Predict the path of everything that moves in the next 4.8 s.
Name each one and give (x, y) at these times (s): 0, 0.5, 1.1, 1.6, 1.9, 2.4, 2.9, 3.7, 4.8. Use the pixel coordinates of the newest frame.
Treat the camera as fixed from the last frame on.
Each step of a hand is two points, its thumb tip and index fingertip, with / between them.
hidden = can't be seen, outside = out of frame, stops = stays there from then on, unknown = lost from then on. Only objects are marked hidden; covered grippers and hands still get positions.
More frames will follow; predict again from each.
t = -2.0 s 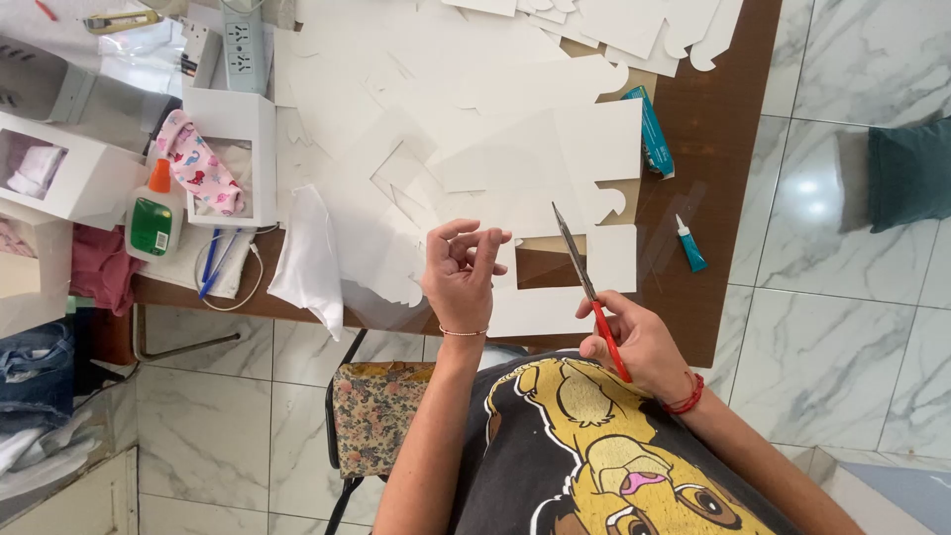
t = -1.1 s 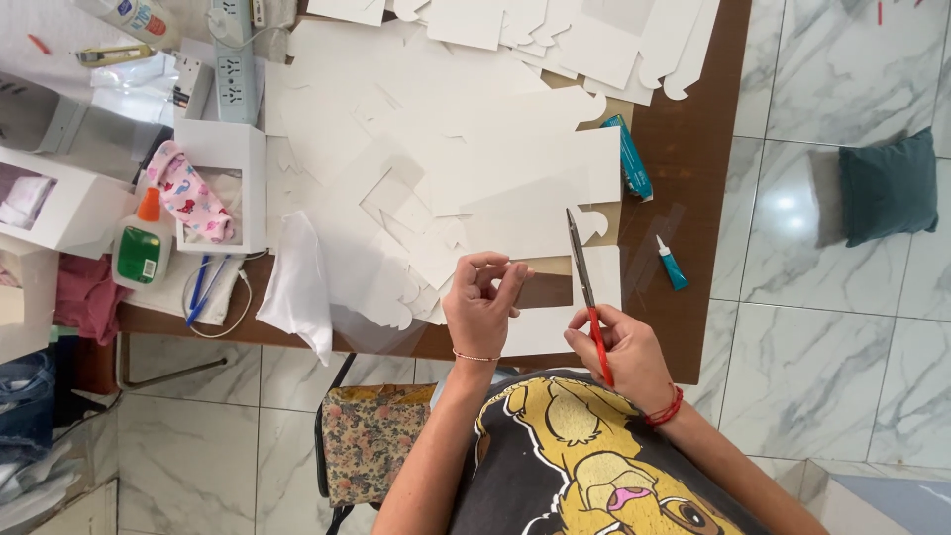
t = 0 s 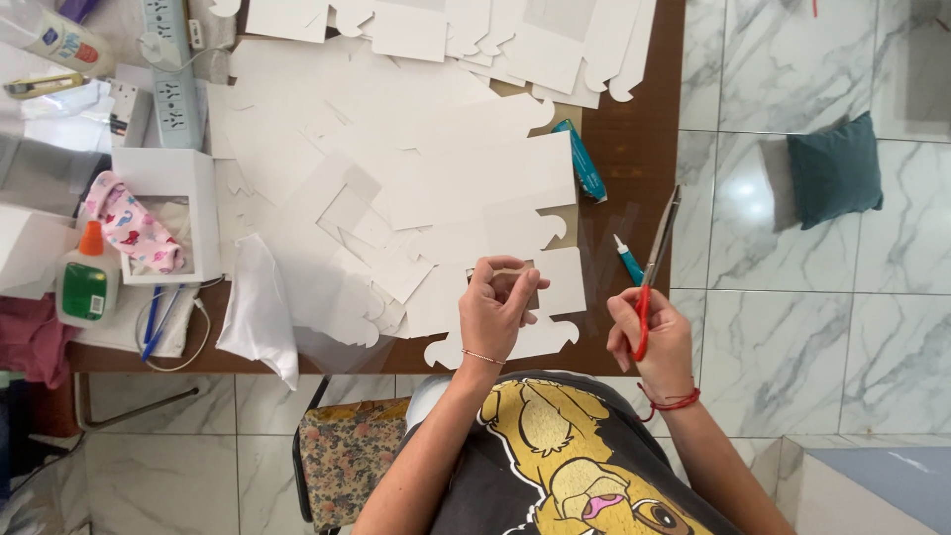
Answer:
red-handled scissors: (648, 282) (589, 245) (564, 270) (545, 315) (544, 314) (546, 314) (555, 298) (612, 294) (609, 298)
small clear plastic sheet: (535, 245) (466, 256) (440, 241) (448, 220) (449, 219) (450, 217) (478, 231) (475, 241) (501, 286)
left hand: (535, 271)/(522, 267) (485, 286)/(474, 291) (454, 275)/(440, 271) (460, 264)/(445, 254) (464, 263)/(450, 254) (463, 260)/(449, 253) (494, 273)/(480, 262) (479, 276)/(467, 269) (466, 318)/(454, 308)
right hand: (615, 298)/(617, 299) (550, 280)/(574, 264) (542, 302)/(551, 292) (546, 357)/(534, 341) (544, 356)/(538, 339) (532, 351)/(538, 336) (536, 332)/(539, 318) (600, 323)/(612, 306) (540, 294)/(545, 288)

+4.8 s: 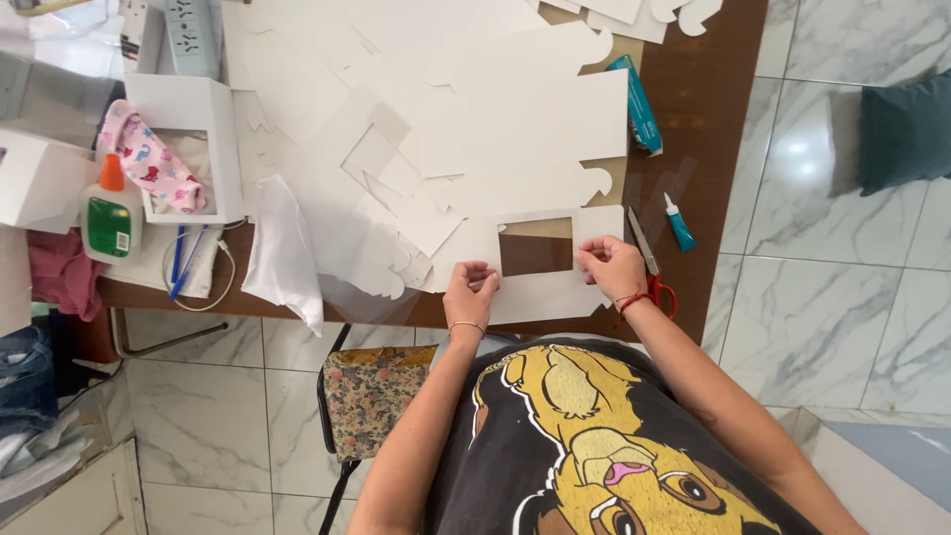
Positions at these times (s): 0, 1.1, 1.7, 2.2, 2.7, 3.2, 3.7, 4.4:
small clear plastic sheet: (535, 245) (533, 245) (533, 244) (532, 245) (533, 245) (533, 245) (461, 224) (453, 235)
small teal glue tube: (679, 224) (679, 224) (679, 224) (679, 224) (679, 224) (679, 224) (677, 215) (604, 229)
left hand: (495, 277)/(483, 266) (488, 277)/(477, 275) (493, 278)/(474, 274) (493, 272)/(473, 273) (484, 272)/(472, 269) (493, 266)/(484, 256) (455, 255)/(445, 255) (441, 264)/(440, 263)
right hand: (577, 256)/(582, 250) (577, 255)/(584, 252) (579, 258)/(583, 253) (578, 259)/(584, 255) (576, 257)/(584, 253) (575, 257)/(582, 254) (661, 228)/(686, 212) (590, 227)/(598, 222)

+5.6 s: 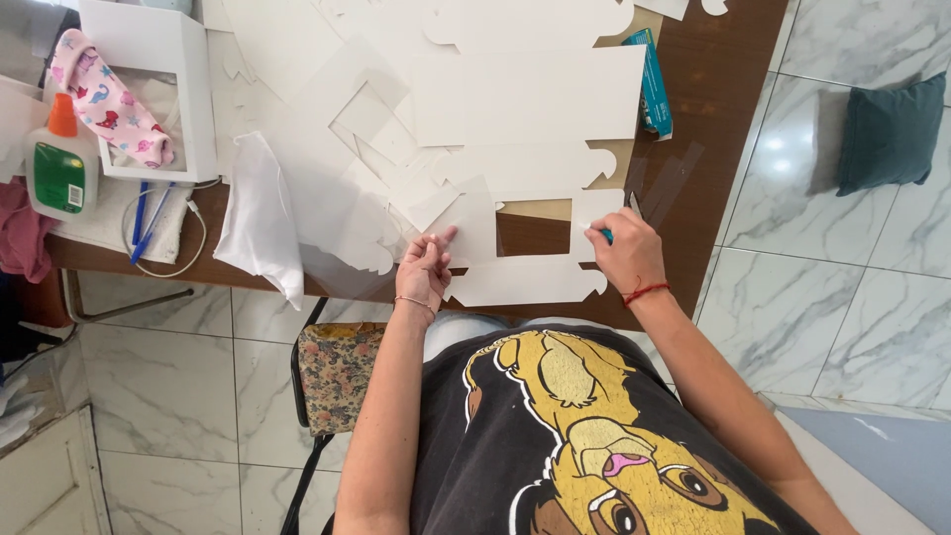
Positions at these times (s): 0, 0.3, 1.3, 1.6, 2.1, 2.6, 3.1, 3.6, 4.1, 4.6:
small clear plastic sheet: (450, 217) (450, 219) (429, 252) stops
small teal glue tube: (602, 232) (602, 259) (531, 266) (564, 267) (603, 265) (512, 251) (511, 208) (513, 224) (537, 199) (588, 199)
left hand: (433, 242)/(433, 240) (433, 243)/(432, 241) (439, 263)/(447, 261) (439, 263)/(442, 262) stops
right hand: (589, 234)/(594, 232) (587, 258)/(591, 257) (521, 269)/(521, 263) (551, 269)/(548, 260) (590, 269)/(590, 259) (504, 254)/(501, 248) (501, 212)/(500, 205) (502, 229)/(500, 222) (529, 202)/(526, 195) (577, 203)/(574, 193)

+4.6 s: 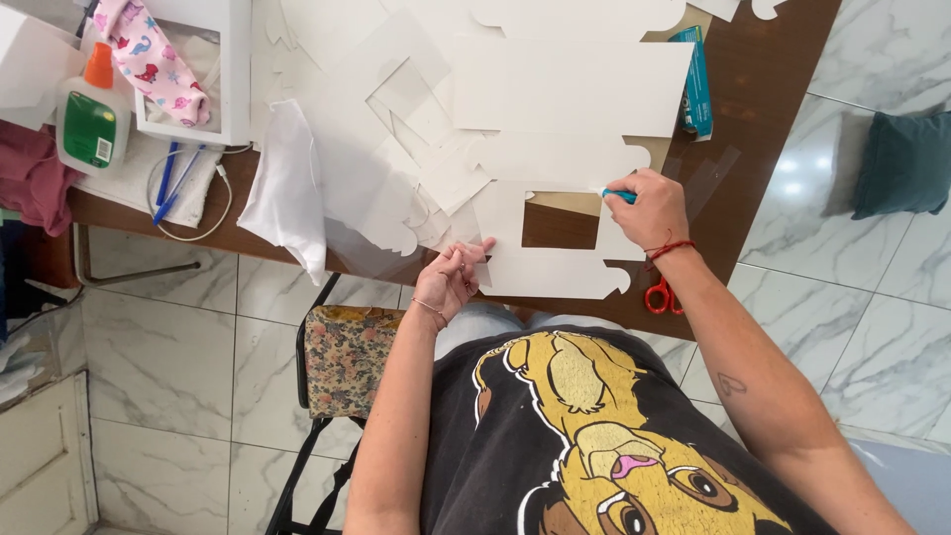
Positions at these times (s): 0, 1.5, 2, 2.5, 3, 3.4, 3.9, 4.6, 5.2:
small clear plastic sheet: (453, 238) (568, 213) stops
small teal glue tube: (621, 195) (712, 215) stops
left hand: (462, 248)/(462, 248) (516, 228)/(519, 224) (518, 227)/(505, 219) (519, 226)/(499, 223) (517, 227)/(497, 224) (517, 228)/(496, 227) (518, 229)/(499, 227) (516, 237)/(525, 198) (522, 228)/(529, 202)
right hand: (611, 198)/(608, 188) (628, 218)/(627, 217) (612, 214)/(618, 208) (605, 213)/(612, 210) (604, 214)/(617, 214) (605, 215)/(617, 214) (603, 214)/(615, 215) (603, 217)/(613, 217) (603, 217)/(618, 211)

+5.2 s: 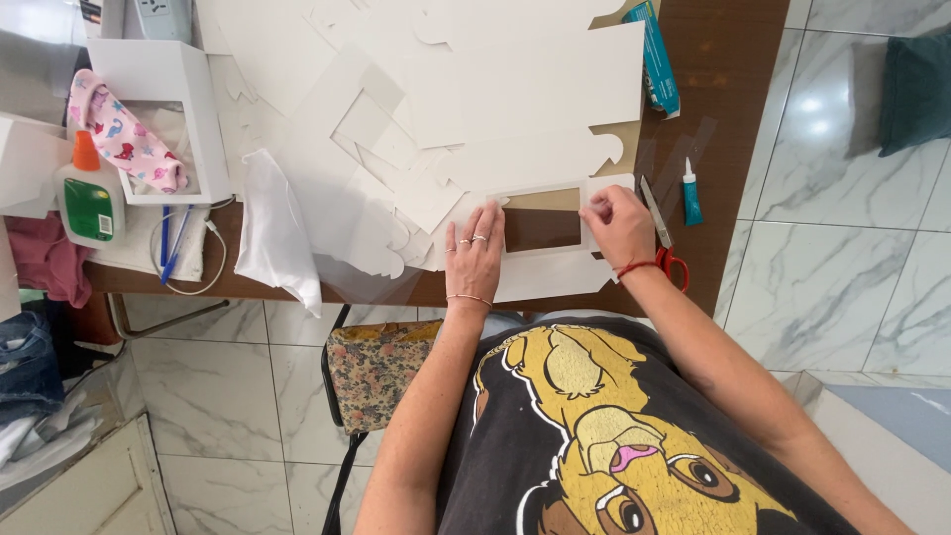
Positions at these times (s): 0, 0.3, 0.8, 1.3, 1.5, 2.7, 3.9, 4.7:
right hand: (581, 212)/(594, 204) (541, 230)/(525, 203) (553, 215)/(538, 192) (594, 223)/(582, 199) (607, 243)/(583, 218) (527, 258)/(506, 257) (597, 214)/(571, 197) (547, 267)/(522, 261)

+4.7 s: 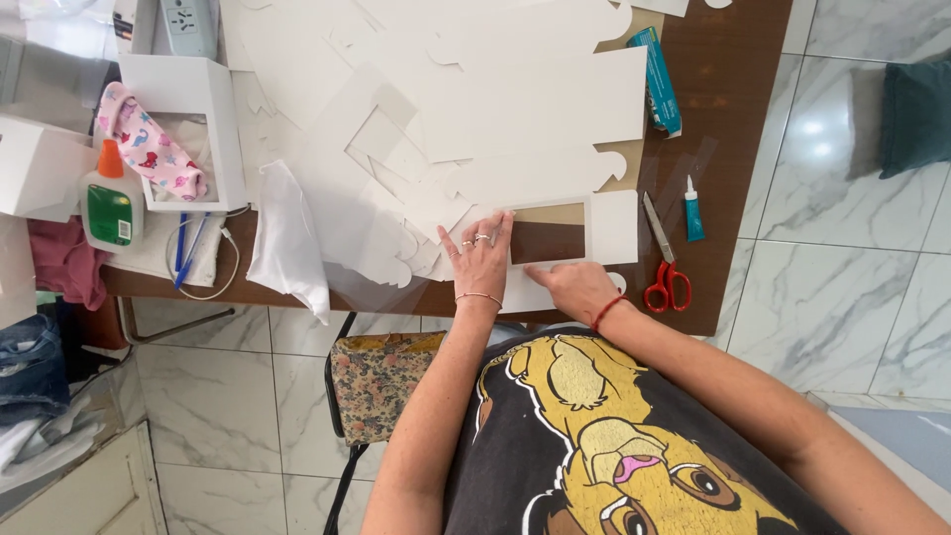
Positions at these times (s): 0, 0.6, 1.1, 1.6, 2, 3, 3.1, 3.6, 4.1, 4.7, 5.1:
white cloth: (288, 242) (288, 242) (289, 234) (275, 243) (378, 222) (585, 259) (594, 264) (656, 294) (605, 209) (534, 197) (615, 211)
left hand: (494, 248)/(510, 213) (454, 247)/(440, 252) (321, 277)/(286, 286) (266, 290)/(260, 297) (399, 243)/(389, 239) (513, 262)/(503, 258) (513, 263)/(505, 259) (491, 271)/(484, 255) (514, 271)/(518, 240) (520, 256)/(527, 239) (522, 254)/(526, 238)
right hand: (553, 277)/(528, 271) (607, 233)/(619, 236) (597, 220)/(596, 223) (576, 248)/(575, 244) (504, 282)/(510, 216) (572, 273)/(581, 266) (587, 268)/(594, 263) (633, 261)/(644, 254) (602, 214)/(604, 200) (539, 211)/(531, 210) (600, 247)/(594, 239)

